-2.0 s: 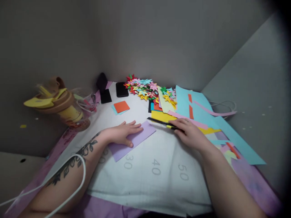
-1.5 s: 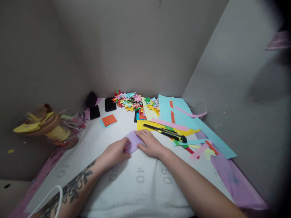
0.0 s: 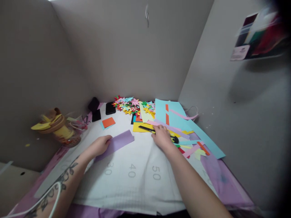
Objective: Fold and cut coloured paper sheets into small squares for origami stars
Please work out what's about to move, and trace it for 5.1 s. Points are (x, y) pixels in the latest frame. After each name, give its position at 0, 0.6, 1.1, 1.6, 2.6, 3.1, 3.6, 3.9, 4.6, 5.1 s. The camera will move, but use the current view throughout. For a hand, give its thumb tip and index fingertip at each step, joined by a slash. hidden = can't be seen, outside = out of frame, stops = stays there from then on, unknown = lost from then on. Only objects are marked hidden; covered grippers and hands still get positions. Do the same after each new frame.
folded lilac paper sheet: (115, 144) (112, 139) (112, 139) (113, 141) (110, 140) stops
black and yellow utility knife: (158, 133) (149, 134) (155, 129) (155, 126) (155, 132) (149, 136) (148, 137) (149, 136) (149, 136) (145, 137)
left hand: (110, 140)/(113, 142) (123, 144)/(124, 131) (123, 144)/(124, 131) (118, 143)/(116, 135) (120, 142)/(123, 134) (120, 140)/(122, 135) (120, 141)/(122, 135) stops
right hand: (152, 134)/(152, 128) (150, 137)/(148, 132) (156, 132)/(155, 129) (156, 130)/(155, 125) (154, 137)/(154, 128) (149, 138)/(146, 133) (148, 139)/(143, 134) (149, 138)/(145, 133) (149, 137)/(145, 132) (146, 138)/(141, 134)

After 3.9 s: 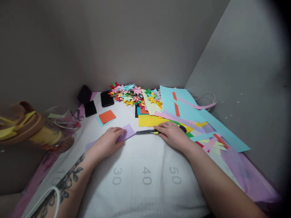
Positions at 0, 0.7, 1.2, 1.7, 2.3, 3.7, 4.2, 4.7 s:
black and yellow utility knife: (159, 131) (160, 131) (155, 132) (156, 130) (156, 128) (154, 132) (148, 131) (147, 131)
left hand: (123, 142)/(127, 133) (123, 140)/(126, 133) (123, 141)/(126, 133) (120, 132)/(124, 130) (120, 138)/(123, 128) (122, 143)/(126, 131) (119, 138)/(130, 133) (120, 138)/(131, 132)
right hand: (160, 133)/(153, 128) (160, 132)/(154, 127) (156, 134)/(149, 129) (157, 132)/(151, 126) (158, 130)/(152, 124) (154, 133)/(149, 128) (148, 132)/(140, 128) (145, 133)/(138, 131)

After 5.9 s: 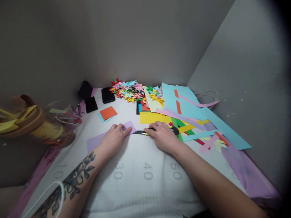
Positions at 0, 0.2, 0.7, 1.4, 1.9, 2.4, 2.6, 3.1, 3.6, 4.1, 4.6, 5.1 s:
folded lilac paper sheet: (112, 137) (112, 137) (112, 137) (112, 136) (116, 137) (117, 141) stops
black and yellow utility knife: (152, 132) (150, 132) (150, 134) (150, 137) (150, 135) (149, 133) (150, 135) (148, 136) (146, 138) (144, 141) (140, 142) (139, 146)
left hand: (121, 134)/(132, 129) (121, 134)/(132, 129) (122, 134)/(132, 129) (122, 133)/(129, 130) (118, 135)/(124, 132) (118, 137)/(123, 135) (119, 137)/(123, 136) (118, 138)/(123, 136) (118, 138)/(123, 136) (120, 136)/(122, 137) (119, 135)/(122, 136) (115, 139)/(124, 135)
right hand: (151, 133)/(144, 130) (150, 134)/(143, 130) (149, 136)/(142, 132) (155, 140)/(147, 130) (157, 136)/(147, 131) (155, 134)/(146, 131) (156, 135)/(146, 132) (154, 136)/(145, 133) (152, 138)/(143, 136) (151, 140)/(140, 138) (149, 143)/(138, 140) (146, 145)/(135, 142)

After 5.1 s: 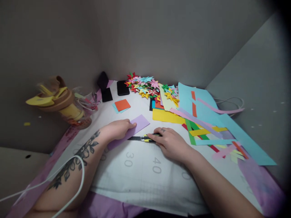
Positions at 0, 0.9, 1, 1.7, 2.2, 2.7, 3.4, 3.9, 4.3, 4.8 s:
black and yellow utility knife: (150, 139) (144, 141) (143, 142) (138, 145) (134, 147) (137, 155) (174, 125) (172, 125) (166, 122) (162, 121)
left hand: (127, 129)/(135, 127) (122, 134)/(129, 134) (122, 134)/(129, 134) (122, 134)/(129, 134) (122, 134)/(129, 134) (122, 134)/(128, 132) (122, 134)/(126, 124) (121, 133)/(134, 122) (131, 125)/(139, 121) (131, 124)/(139, 119)
right hand: (157, 140)/(146, 135) (153, 143)/(142, 138) (153, 144)/(141, 138) (149, 147)/(137, 141) (146, 151)/(133, 144) (149, 155)/(135, 150) (183, 128)/(173, 122) (180, 128)/(170, 122) (171, 123)/(162, 119) (167, 122)/(158, 119)

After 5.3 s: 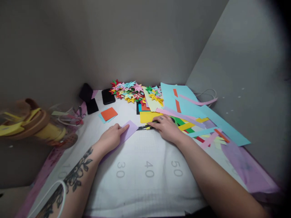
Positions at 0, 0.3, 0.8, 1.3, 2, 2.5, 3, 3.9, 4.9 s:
black and yellow utility knife: (151, 127) (151, 128) (150, 130) (145, 133) (144, 136) (140, 139) (139, 142) (131, 149) (154, 124)
left hand: (120, 132)/(128, 126) (119, 133)/(128, 126) (120, 132)/(129, 126) (122, 132)/(128, 130) (117, 138)/(128, 134) (118, 138)/(128, 135) (118, 140)/(128, 134) (114, 144)/(127, 135) (114, 145)/(119, 131)
right hand: (156, 126)/(147, 125) (157, 127)/(147, 126) (157, 130)/(146, 128) (153, 132)/(142, 131) (151, 136)/(140, 135) (149, 138)/(137, 137) (147, 141)/(134, 140) (139, 149)/(127, 147) (161, 126)/(151, 123)

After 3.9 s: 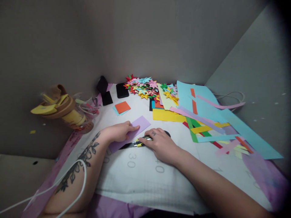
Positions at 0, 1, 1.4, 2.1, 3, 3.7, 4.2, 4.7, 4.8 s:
folded lilac paper sheet: (130, 133) (127, 133) (127, 133) (133, 128) (132, 125) stops
black and yellow utility knife: (142, 142) (168, 121) (169, 123) (176, 118) (174, 123) (170, 122) (173, 122) (172, 123) (171, 124)
left hand: (126, 135)/(139, 129) (126, 136)/(131, 124) (127, 127)/(127, 128) (137, 137)/(142, 124) (134, 126)/(137, 120) (137, 128)/(137, 118) (136, 127)/(136, 118) (138, 129)/(137, 121) (139, 129)/(137, 121)
right hand: (150, 143)/(138, 140) (176, 124)/(165, 120) (177, 124)/(167, 120) (184, 121)/(175, 115) (182, 124)/(171, 119) (179, 124)/(168, 119) (182, 124)/(171, 119) (181, 125)/(170, 120) (179, 125)/(169, 120)

